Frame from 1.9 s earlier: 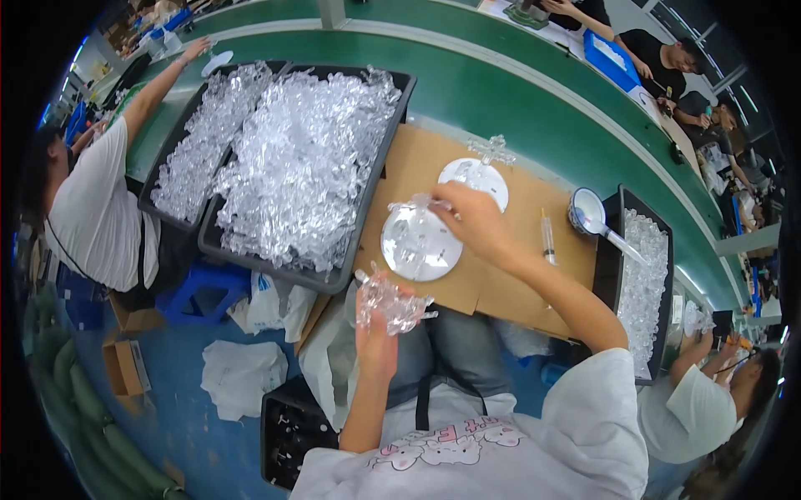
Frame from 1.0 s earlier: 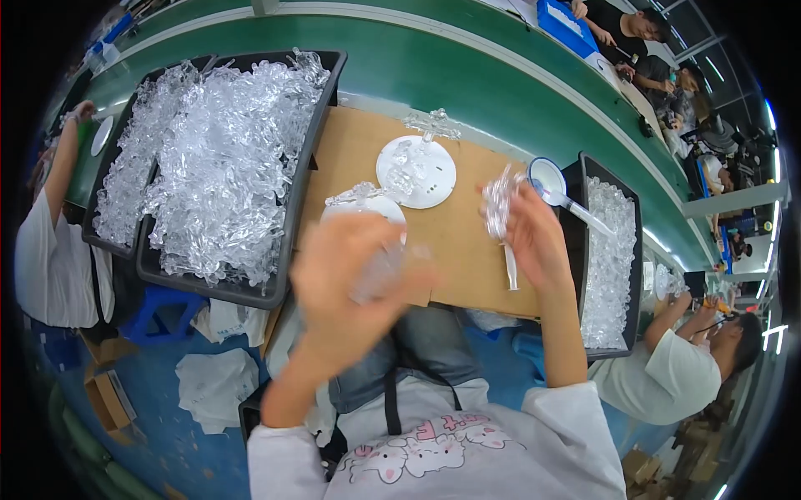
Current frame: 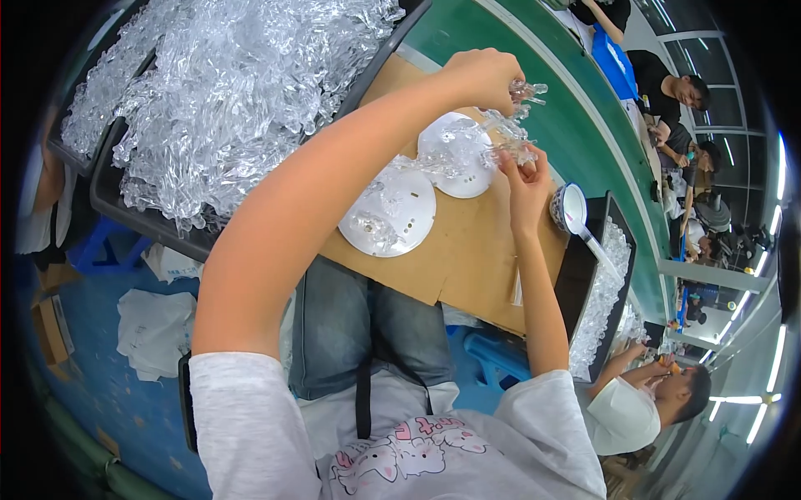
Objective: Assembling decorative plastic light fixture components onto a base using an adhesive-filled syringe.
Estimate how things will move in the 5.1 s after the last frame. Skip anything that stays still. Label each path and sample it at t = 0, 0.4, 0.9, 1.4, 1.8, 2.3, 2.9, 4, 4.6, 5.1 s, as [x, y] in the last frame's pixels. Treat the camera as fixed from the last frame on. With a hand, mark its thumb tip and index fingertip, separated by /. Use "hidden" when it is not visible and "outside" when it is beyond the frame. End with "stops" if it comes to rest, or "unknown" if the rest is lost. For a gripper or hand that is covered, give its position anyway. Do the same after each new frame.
clear plastic figurine: [527, 94] [525, 95] [521, 97] [528, 99] [534, 99] [528, 99] [531, 128] [442, 177] [440, 188] [446, 183]
left hand: [503, 112]/[510, 99] [506, 114]/[512, 99] [504, 114]/[511, 99] [508, 111]/[517, 99] [510, 112]/[519, 97] [507, 115]/[518, 100] [562, 164]/[556, 123] [368, 239]/[358, 204] [395, 180]/[391, 161] [394, 188]/[393, 173]
right hand: [504, 155]/[517, 143] [495, 156]/[512, 159] [494, 156]/[503, 152] [510, 154]/[505, 154] [506, 153]/[507, 154] [492, 157]/[502, 155] [540, 215]/[545, 181] [436, 196]/[442, 180] [431, 199]/[436, 181] [447, 189]/[440, 188]

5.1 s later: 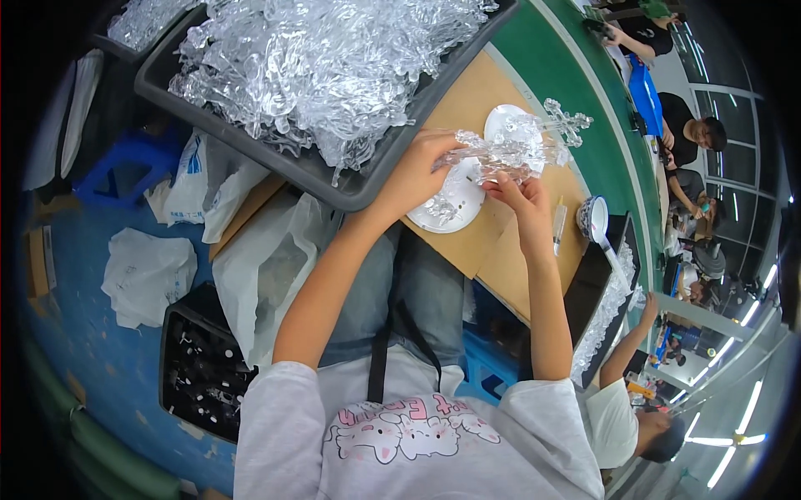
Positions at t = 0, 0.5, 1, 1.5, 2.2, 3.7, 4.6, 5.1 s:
white round base with clear cross: [448, 196] [447, 198] [444, 201] [427, 178] [406, 170] [441, 189] [453, 192] [427, 181]
clear plastic figurine: [501, 169] [494, 173] [491, 176] [462, 170] hidden hidden hidden hidden
small clear plastic piece: hidden hidden hidden hidden [579, 301] [481, 235] [464, 208] hidden
left hand: [458, 160]/[460, 147] [448, 164]/[464, 148] [450, 166]/[461, 151] [421, 145]/[417, 134] [402, 140]/[392, 129] [425, 154]/[419, 139] [434, 160]/[431, 147] [412, 148]/[405, 138]
right hand: [502, 174]/[492, 172] [490, 188]/[495, 173] [483, 190]/[490, 177] [467, 195]/[478, 183] [576, 300]/[580, 300] [487, 247]/[486, 225] [461, 208]/[473, 202] [610, 296]/[612, 297]

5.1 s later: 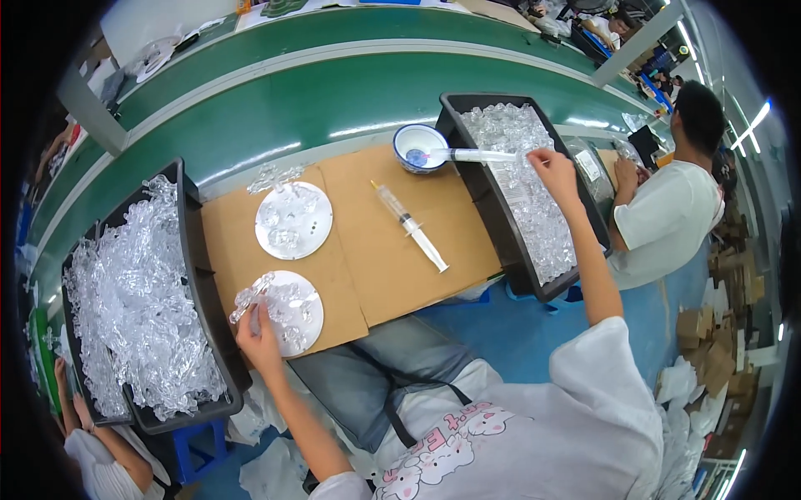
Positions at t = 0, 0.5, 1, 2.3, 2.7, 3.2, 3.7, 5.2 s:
white round base with clear cross: [285, 312] [285, 319] [294, 311] [286, 315] [308, 324] [311, 328] [313, 330] hidden
syringe with yellow needle: [409, 225] [409, 225] [409, 225] [418, 274] [430, 303] [428, 306] [428, 308] [428, 317]
small clear plastic piece: hidden [545, 201] [319, 217] hidden hidden hidden hidden hidden
left hand: [258, 309]/[253, 304] [260, 313]/[256, 311] [269, 305]/[261, 299] [253, 306]/[246, 306] [267, 313]/[258, 311] [272, 315]/[260, 313] [274, 316]/[264, 314] unknown
right hand: [520, 161]/[525, 158] [528, 206]/[531, 194] [310, 220]/[327, 218] [451, 298]/[443, 285] [477, 315]/[460, 315] [486, 314]/[467, 315] [486, 316]/[471, 318] [490, 327]/[475, 327]

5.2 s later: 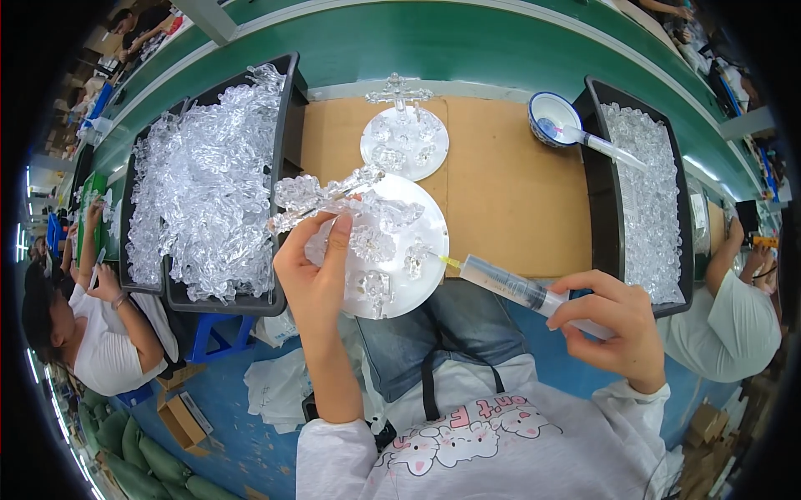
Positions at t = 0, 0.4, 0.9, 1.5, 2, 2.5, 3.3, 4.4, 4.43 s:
white round base with clear cross: hidden [387, 243] [386, 242] [390, 241] [391, 204] outside [492, 29] stops
white round base with clear cross: [404, 142] [404, 142] [404, 142] [404, 142] [404, 142] [404, 142] [404, 142] [403, 197] [403, 200]
syringe with yellow needle: [526, 292] [521, 295] [519, 305] [533, 299] [588, 263] [635, 224] [569, 230] [549, 245] [548, 247]
right hand: [575, 330]/[564, 324] [574, 336]/[559, 332] [572, 342]/[556, 339] [587, 343]/[575, 337] [618, 320]/[617, 302] [654, 281]/[659, 265] [587, 278]/[594, 262] [594, 286]/[585, 275] [595, 289]/[585, 279]

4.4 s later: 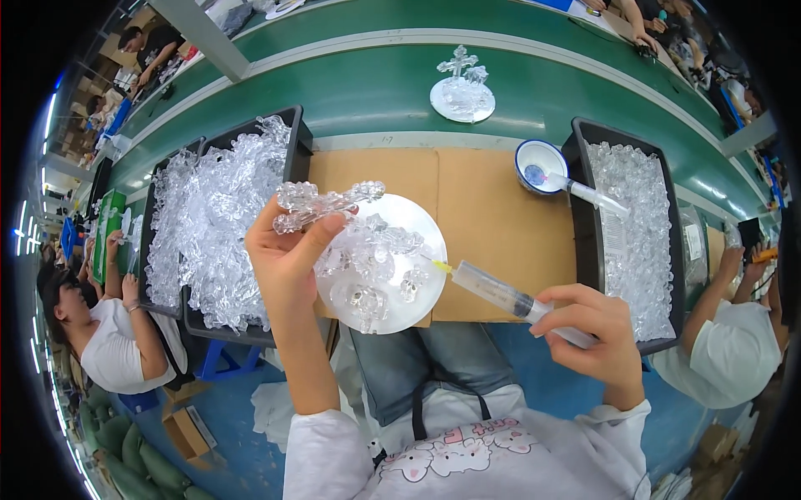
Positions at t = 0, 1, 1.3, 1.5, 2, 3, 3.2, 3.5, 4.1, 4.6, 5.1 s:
white round base with clear cross: [382, 264] [368, 313] [362, 316] [359, 318] [347, 307] [336, 270] [338, 260] [347, 243] [356, 215] [381, 174] [420, 107]
syringe with yellow needle: [514, 301] [516, 328] [510, 328] [510, 329] [505, 340] [489, 321] [499, 305] [525, 273] [502, 248] [498, 248] [496, 253]
left hand: [333, 218]/[314, 195] [336, 250]/[314, 220] [331, 252]/[310, 222] [327, 250]/[306, 219] [307, 239]/[287, 221] [302, 221]/[284, 210] [300, 214]/[288, 206] [303, 210]/[297, 200] [302, 197]/[301, 194] [278, 181]/[294, 170] [285, 114]/[296, 111]
right hand: [559, 338]/[546, 331] [566, 363]/[554, 358] [560, 362]/[549, 358] [562, 363]/[549, 356] [557, 374]/[545, 366] [547, 358]/[530, 351] [558, 350]/[542, 338] [571, 336]/[564, 321] [519, 286]/[517, 273] [509, 277]/[508, 267] [504, 284]/[505, 274]

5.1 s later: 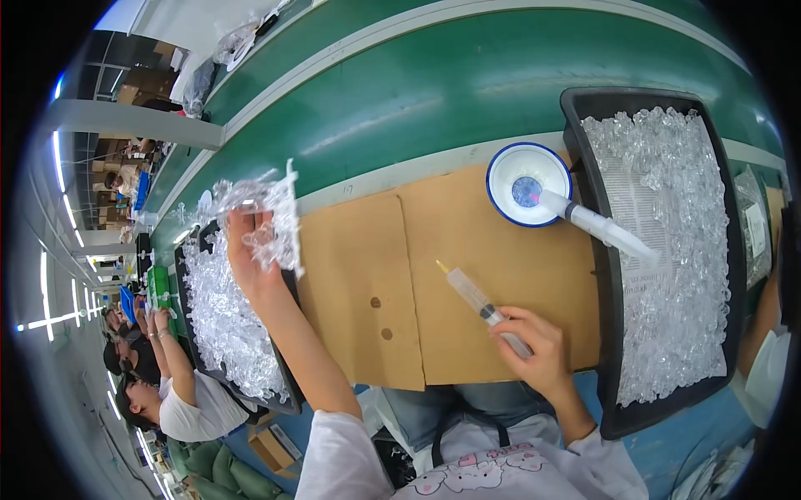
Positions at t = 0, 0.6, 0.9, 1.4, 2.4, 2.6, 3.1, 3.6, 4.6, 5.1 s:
white round base with clear cross: [288, 220] [339, 105] [316, 199] [316, 199] [316, 199] [316, 199] [316, 199] [316, 199] hidden hidden
syringe with yellow needle: [486, 310] [491, 308] [488, 311] [496, 285] [495, 316] stops
white round base with clear cross: [205, 204] [205, 204] [205, 204] [205, 204] [205, 204] [205, 204] [295, 148] [330, 123] [377, 318] [347, 343]
left hand: [234, 213]/[246, 200] [328, 104]/[319, 96] [323, 130]/[309, 120] [340, 319]/[331, 308] [352, 317]/[343, 304] [353, 318]/[342, 306] [215, 170]/[203, 173] [265, 119]/[263, 115] [341, 360]/[312, 351] [355, 382]/[345, 373]
right hand: [505, 337]/[502, 329] [507, 339]/[503, 330] [504, 336]/[500, 328] [511, 316]/[506, 297] [554, 326]/[556, 311] [554, 325]/[557, 310] [556, 330]/[562, 315] [571, 337]/[575, 325] [282, 314]/[278, 295] [249, 299]/[248, 295]

